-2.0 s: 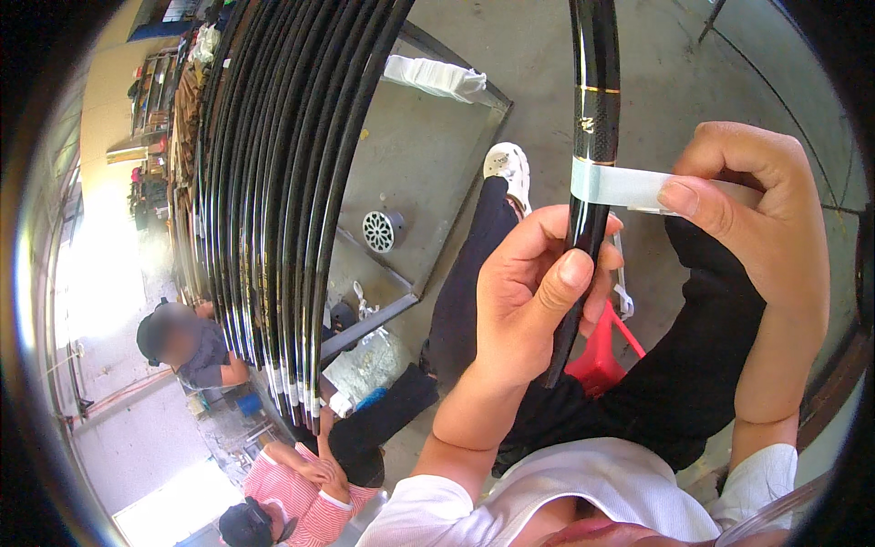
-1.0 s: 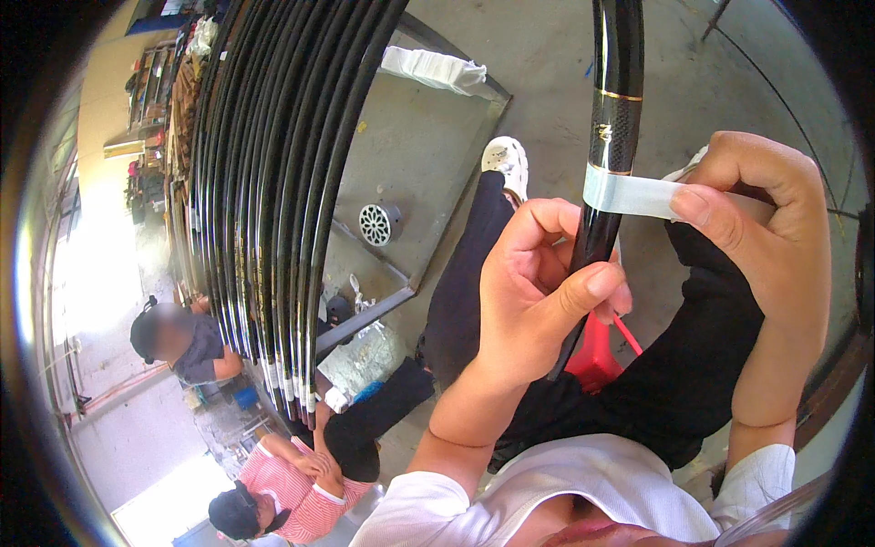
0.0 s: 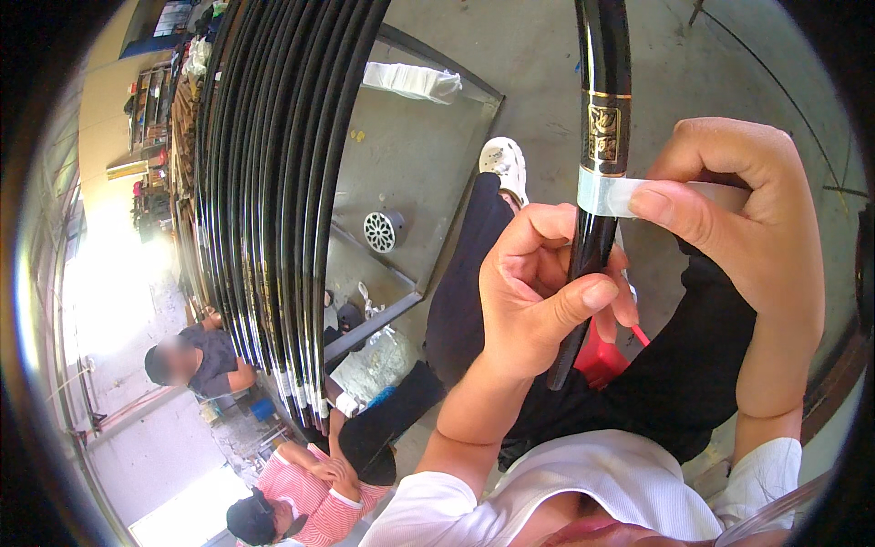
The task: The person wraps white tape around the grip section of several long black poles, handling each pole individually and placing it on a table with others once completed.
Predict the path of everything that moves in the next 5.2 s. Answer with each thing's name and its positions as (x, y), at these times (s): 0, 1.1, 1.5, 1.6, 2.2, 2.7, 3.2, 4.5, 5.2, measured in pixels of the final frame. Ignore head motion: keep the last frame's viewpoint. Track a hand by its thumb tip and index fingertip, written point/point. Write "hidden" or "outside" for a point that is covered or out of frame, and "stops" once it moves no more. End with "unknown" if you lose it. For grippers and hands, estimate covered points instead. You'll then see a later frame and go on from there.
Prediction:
long black pole with gold markings: (603, 171) (633, 143) (612, 130) (632, 142) (604, 133) (620, 130) (603, 161) (593, 147) (589, 144)
roll of white tape: (711, 196) (596, 170) (586, 162) (578, 162) (577, 150) (580, 145) (568, 166) stops
left hand: (609, 290)/(588, 233) (602, 240)/(593, 222) (617, 258)/(590, 211) (600, 263)/(619, 228) (609, 255)/(593, 212) (584, 235)/(598, 228) (567, 247)/(611, 233) (591, 248)/(586, 210) (592, 242)/(573, 212)
right hand: (636, 199)/(674, 208) (625, 172)/(614, 154) (625, 161)/(606, 135) (631, 180)/(604, 147) (623, 163)/(604, 126) (622, 172)/(608, 146) (619, 169)/(587, 133) (610, 181)/(583, 149) (602, 180)/(593, 154)

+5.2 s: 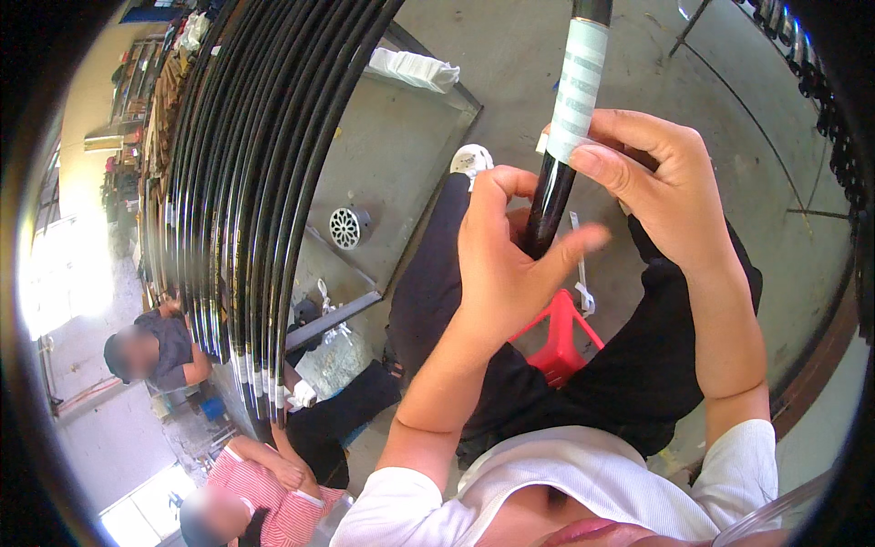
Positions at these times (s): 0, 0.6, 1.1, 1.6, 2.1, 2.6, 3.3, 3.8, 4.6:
long black pole with gold markings: (569, 130) (574, 133) (624, 149) (583, 134) (572, 133) (609, 84) outside hidden hidden
roll of white tape: (545, 142) (545, 156) (567, 180) (609, 174) (525, 144) (631, 164) (668, 181) (658, 185) hidden
left hand: (567, 213)/(550, 190) (561, 199)/(530, 156) (549, 233)/(591, 208) (548, 214)/(549, 175) (543, 202)/(566, 175) (571, 184)/(633, 168) (667, 178)/(644, 111) (752, 155)/(732, 92) unknown
right hand: (579, 157)/(571, 140) (582, 160)/(579, 147) (587, 212)/(562, 166) (608, 155)/(602, 161) (572, 149)/(546, 150) (635, 93)/(598, 131) (602, 176)/(602, 179) (583, 168)/(582, 169) (641, 187)/(633, 184)

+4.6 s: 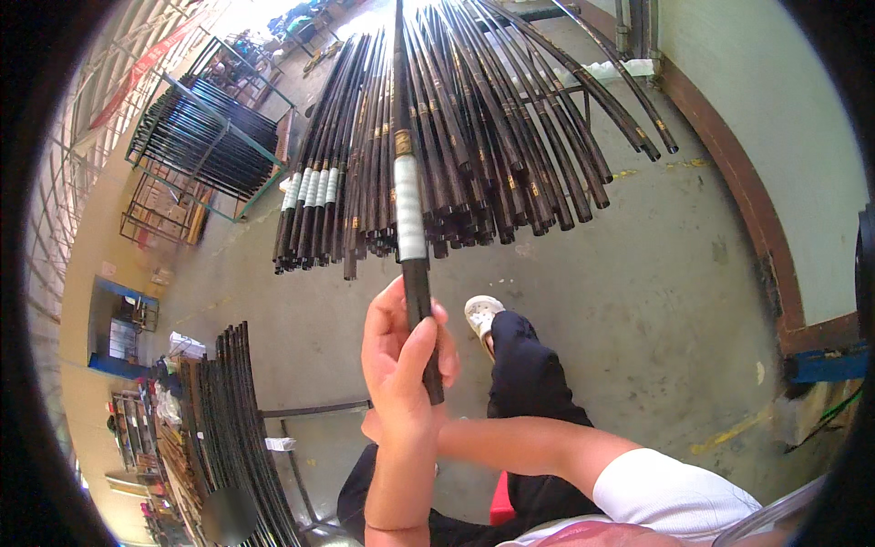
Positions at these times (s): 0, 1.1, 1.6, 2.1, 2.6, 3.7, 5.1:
long black pole with gold markings: (403, 148) (245, 411) (242, 414) (240, 418) (248, 417) (237, 397) (601, 72)
roll of white tape: hidden (434, 474) (421, 475) (418, 471) (423, 472) (466, 477) (686, 111)
pair of long black poles: (612, 79) (612, 79) (590, 58) (568, 57) (538, 81) hidden hidden
left hand: (424, 323)/(409, 281) (388, 486)/(375, 473) (383, 485)/(369, 474) (381, 482)/(367, 471) (389, 482)/(371, 474) (431, 477)/(409, 459) (458, 476)/(454, 464)
right hand: (368, 433)/(371, 431) (566, 129)/(604, 78) (605, 119)/(641, 71) (604, 109)/(613, 79) (559, 123)/(554, 78) (489, 500)/(438, 443) (631, 117)/(650, 110)

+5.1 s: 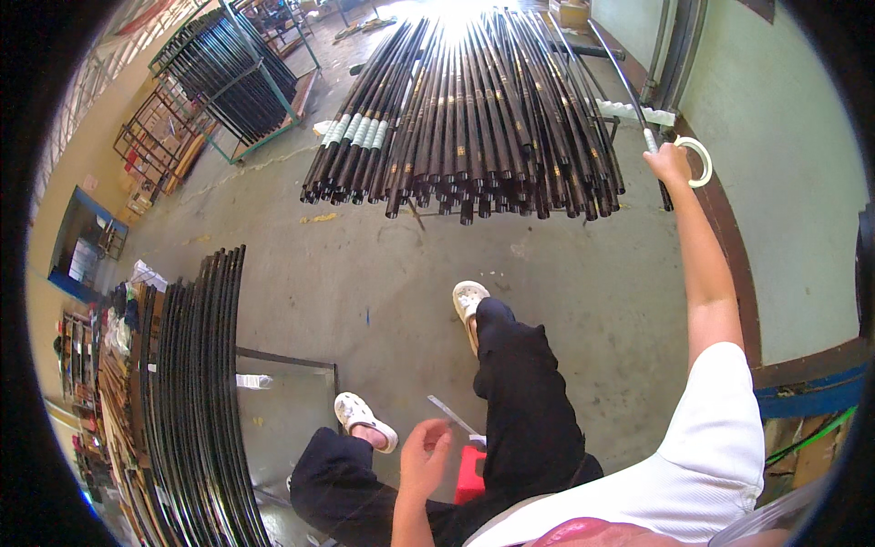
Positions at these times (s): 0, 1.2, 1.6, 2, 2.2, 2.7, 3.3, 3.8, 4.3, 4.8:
long black pole with gold markings: (638, 112) (615, 83) (615, 83) hidden hidden hidden hidden hidden hidden hidden
roll of white tape: (692, 161) (672, 137) (628, 187) (406, 406) (382, 442) (361, 483) (374, 478) (364, 501) (368, 501) (373, 504)
long black pole with gold markings: hidden (604, 97) (572, 145) (311, 395) (275, 446) (308, 448) (325, 471) (344, 468) (344, 475) (361, 466)
left hand: (447, 436)/(444, 424) (461, 436)/(455, 422) (452, 399)/(436, 368) (347, 434)/(344, 414) (311, 469)/(286, 445) (377, 496)/(339, 477) (367, 508)/(328, 488) (389, 518)/(357, 507) (383, 516)/(346, 507) (401, 523)/(365, 506)
right hand: (647, 155)/(662, 154) (613, 128)/(637, 129) (572, 222)/(583, 211) (414, 446)/(389, 422) (391, 459)/(381, 386) (375, 508)/(352, 442) (387, 491)/(391, 489) (352, 508)/(369, 508) (359, 505)/(372, 509) (361, 509)/(379, 510)

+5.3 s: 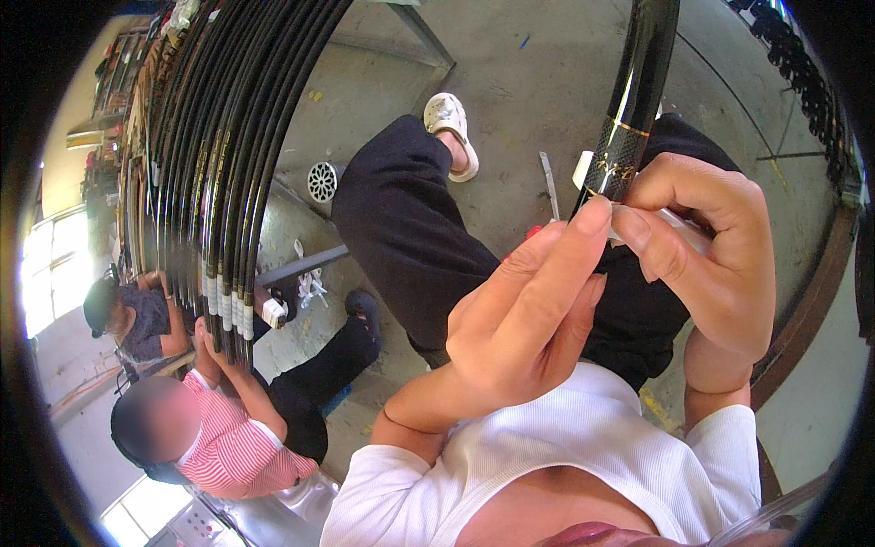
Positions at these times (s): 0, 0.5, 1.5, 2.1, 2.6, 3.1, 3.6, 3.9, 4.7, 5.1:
roll of white tape: (670, 223) (663, 222) (707, 239) (701, 253) (697, 252) (672, 240) (550, 202) (562, 179) (556, 160) (553, 187)
long black pole with gold markings: (623, 137) (605, 150) (575, 198) (573, 201) (570, 204) (577, 211) (598, 173) (607, 134) (618, 143) (620, 149)
left hand: (585, 281)/(575, 223) (589, 300)/(553, 201) (555, 304)/(571, 270) (560, 314)/(553, 268) (569, 320)/(548, 257) (568, 315)/(553, 260) (581, 299)/(548, 255) (569, 264)/(538, 228) (568, 271)/(565, 247) (570, 274)/(577, 256)
right hand: (627, 217)/(644, 241) (625, 221)/(636, 219) (666, 238)/(688, 245) (658, 255)/(684, 257) (638, 251)/(663, 258) (613, 240)/(637, 249) (593, 218)/(565, 190) (594, 184)/(570, 163) (603, 183)/(572, 156) (602, 187)/(571, 164)

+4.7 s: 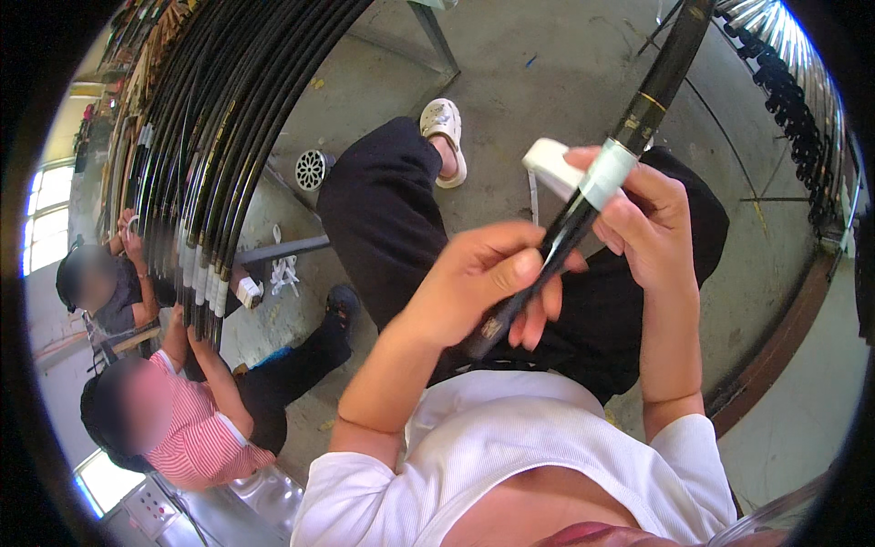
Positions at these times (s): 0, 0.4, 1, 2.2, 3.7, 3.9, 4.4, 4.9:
roll of white tape: (556, 170) (550, 194) (553, 173) (542, 198) (594, 221) (604, 227) (540, 182) (545, 180)
long black pole with gold markings: (615, 161) (616, 168) (597, 147) (597, 178) (567, 174) (574, 174) (607, 183) (620, 154)
left hand: (556, 272)/(553, 251) (557, 275)/(564, 261) (551, 254)/(536, 234) (537, 262)/(571, 269) (520, 266)/(544, 244) (526, 271)/(524, 243) (549, 271)/(571, 257) (540, 238)/(598, 294)
right hand: (597, 195)/(571, 168) (595, 198)/(569, 176) (581, 188)/(565, 166) (584, 214)/(559, 174) (580, 233)/(565, 214) (580, 221)/(574, 222) (614, 228)/(541, 194) (592, 253)/(557, 227)

